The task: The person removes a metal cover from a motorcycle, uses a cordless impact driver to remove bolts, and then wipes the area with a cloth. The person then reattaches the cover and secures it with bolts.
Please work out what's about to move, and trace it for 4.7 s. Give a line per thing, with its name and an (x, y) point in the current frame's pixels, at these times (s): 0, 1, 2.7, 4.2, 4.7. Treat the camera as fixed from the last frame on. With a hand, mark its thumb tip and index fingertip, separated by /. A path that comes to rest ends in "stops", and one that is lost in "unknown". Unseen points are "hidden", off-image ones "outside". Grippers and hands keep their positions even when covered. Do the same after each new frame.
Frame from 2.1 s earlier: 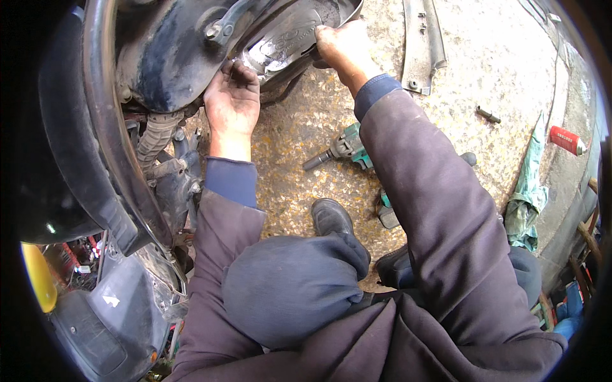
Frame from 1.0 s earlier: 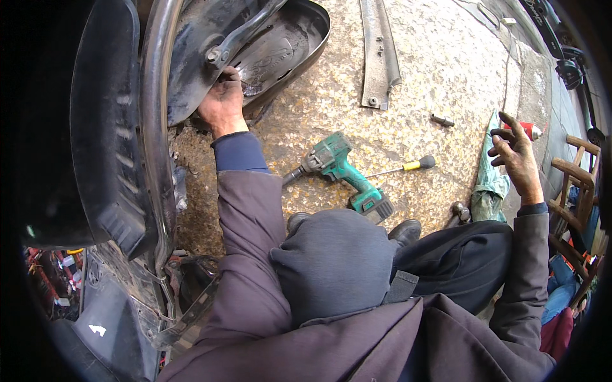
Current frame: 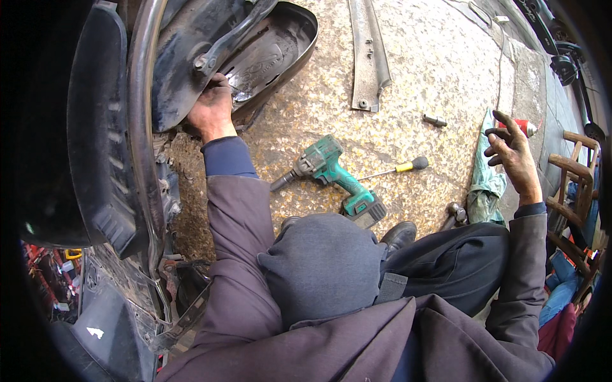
left hand: (181, 82)/(189, 70) (182, 82)/(189, 71) (221, 46)/(215, 43) (246, 43)/(239, 42) (277, 50)/(269, 47)
right hand: (493, 136)/(494, 112) (492, 135)/(493, 113) (511, 206)/(515, 187) (510, 200)/(514, 181) (486, 176)/(482, 151)

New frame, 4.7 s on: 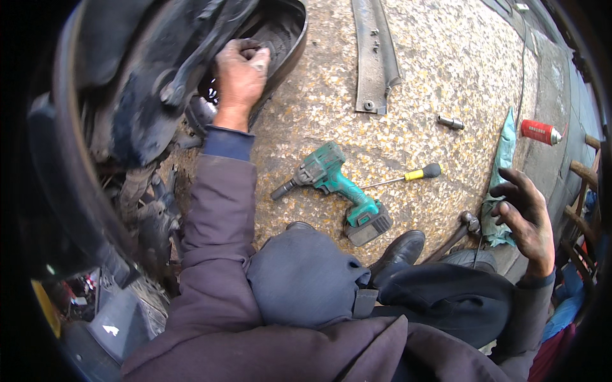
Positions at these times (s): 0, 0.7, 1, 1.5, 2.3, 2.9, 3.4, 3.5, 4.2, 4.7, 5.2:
small metal drain bolt: hidden (241, 66) (226, 75) (239, 74) (269, 77) (275, 84) (251, 79) (260, 70) (480, 123) hidden hidden
green cloth rag: (500, 177) (500, 177) (500, 177) (500, 177) (500, 177) (500, 177) (500, 177) (500, 177) (503, 167) (541, 188) (513, 141)
left hand: (266, 53)/(257, 50) (256, 77)/(248, 65) (235, 77)/(238, 74) (236, 78)/(238, 75) (258, 82)/(259, 74) (277, 96)/(272, 83) (256, 94)/(256, 78) (262, 85)/(264, 69) (477, 136)/(475, 121) (527, 172)/(526, 150) (521, 107)/(502, 69)
right hand: (500, 206)/(500, 171) (253, 65)/(256, 63) (267, 56)/(269, 51) (247, 80)/(249, 66) (278, 81)/(273, 71) (291, 89)/(281, 84) (281, 84)/(273, 92) (291, 68)/(278, 82) (501, 182)/(507, 174) (553, 195)/(554, 166) (526, 135)/(523, 109)

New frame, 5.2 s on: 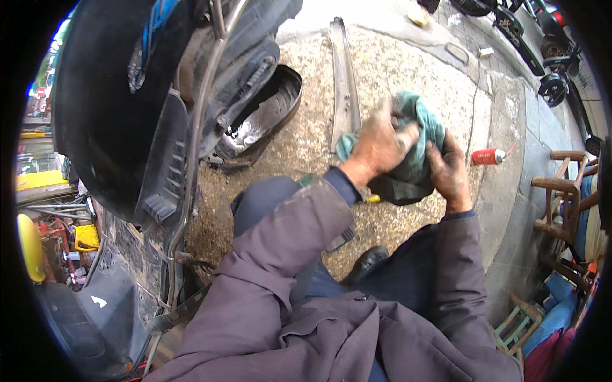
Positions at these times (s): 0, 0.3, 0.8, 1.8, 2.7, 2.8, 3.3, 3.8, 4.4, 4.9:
green cloth rag: (409, 148) (416, 167) (412, 172) (393, 172) (411, 161) (407, 165) (398, 168) (399, 178) (403, 176) (422, 165)
left hand: (413, 128)/(405, 110) (419, 134)/(428, 126) (423, 147)/(422, 130) (401, 125)/(410, 122) (389, 126)/(391, 127) (391, 129)/(392, 131) (404, 133)/(409, 139) (399, 143)/(399, 142) (404, 143)/(408, 137) (383, 123)/(385, 123)
right hand: (426, 145)/(425, 130) (428, 144)/(426, 126) (430, 133)/(423, 121) (410, 132)/(408, 115) (402, 134)/(403, 120) (402, 138)/(405, 125) (413, 143)/(418, 124) (415, 141)/(413, 129) (421, 140)/(412, 125) (422, 132)/(421, 122)

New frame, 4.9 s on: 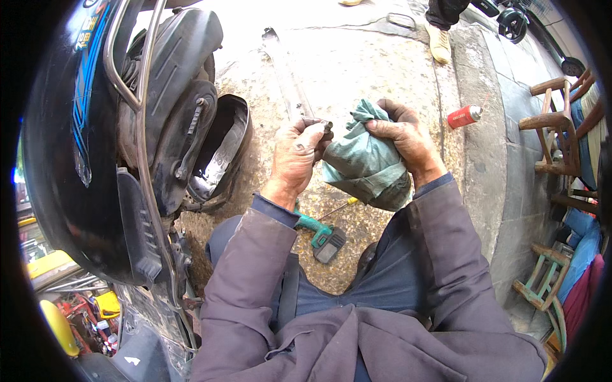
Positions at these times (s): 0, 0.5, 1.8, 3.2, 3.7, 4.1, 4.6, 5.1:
small metal drain bolt: (326, 126) (339, 128) (350, 148) hidden hidden (349, 168) hidden hidden
green cloth rag: (368, 162) (357, 172) (368, 164) (359, 164) (368, 162) (357, 203) (383, 148) (413, 113)
left hand: (323, 127)/(327, 125) (336, 131)/(341, 125) (343, 142)/(348, 128) (347, 131)/(350, 133) (355, 143)/(359, 130) (348, 168)/(352, 163) (250, 196)/(257, 188) (152, 298)/(148, 298)
right hand: (366, 123)/(365, 111) (355, 128)/(352, 113) (358, 144)/(352, 125) (364, 144)/(360, 128) (384, 117)/(373, 112) (369, 169)/(363, 148) (458, 82)/(440, 77) (456, 79)/(452, 76)

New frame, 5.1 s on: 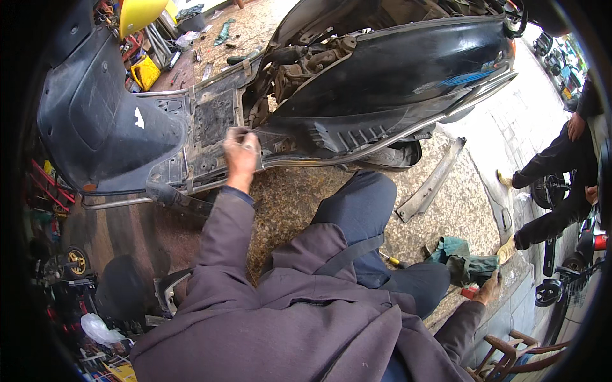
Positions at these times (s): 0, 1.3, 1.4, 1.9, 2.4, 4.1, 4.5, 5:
green cloth rag: (464, 261) (467, 270) (473, 269) (435, 259) (445, 254) (441, 236) (450, 241) (455, 238)
left hand: (253, 134)/(251, 130) (251, 127)/(245, 122) (327, 155)/(326, 144) (447, 230)/(452, 239) (463, 258)/(468, 253) (331, 142)/(330, 135) (342, 134)/(338, 128) (339, 135)/(334, 128)
right hand: (498, 270)/(497, 267) (501, 286)/(500, 283) (510, 281)/(508, 278) (451, 262)/(460, 256) (458, 245)/(463, 242) (451, 223)/(448, 221) (407, 224)/(403, 226) (425, 220)/(431, 213)

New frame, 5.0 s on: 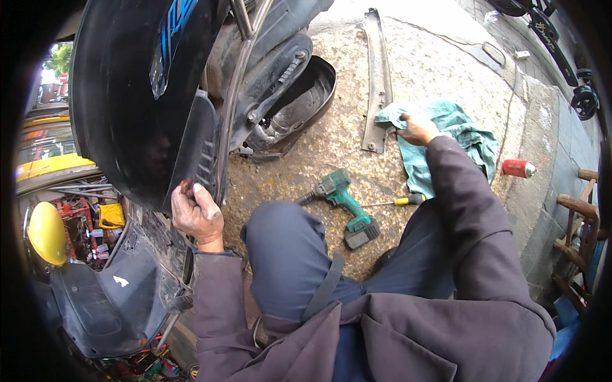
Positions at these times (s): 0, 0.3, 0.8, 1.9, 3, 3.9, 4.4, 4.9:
green cloth rag: (445, 141) (440, 145) (443, 195) (443, 195) (443, 195) (443, 195) (443, 195) hidden
long gray trim panel: (378, 81) (378, 81) (378, 81) (416, 77) (454, 102) (300, 367) (306, 355) (285, 381)
left hand: (194, 185)/(188, 181) (193, 190)/(187, 183) (192, 192)/(185, 183) (196, 182)/(189, 177) (243, 291)/(243, 289) (338, 343)/(341, 341) (344, 339)/(348, 341) (321, 381)/(322, 379)
right hand: (401, 133)/(403, 118) (442, 162)/(441, 148) (398, 115)/(407, 123) (434, 106)/(434, 107) (480, 122)/(483, 123) (233, 138)/(220, 118) (239, 166)/(212, 147) (236, 161)/(214, 139)

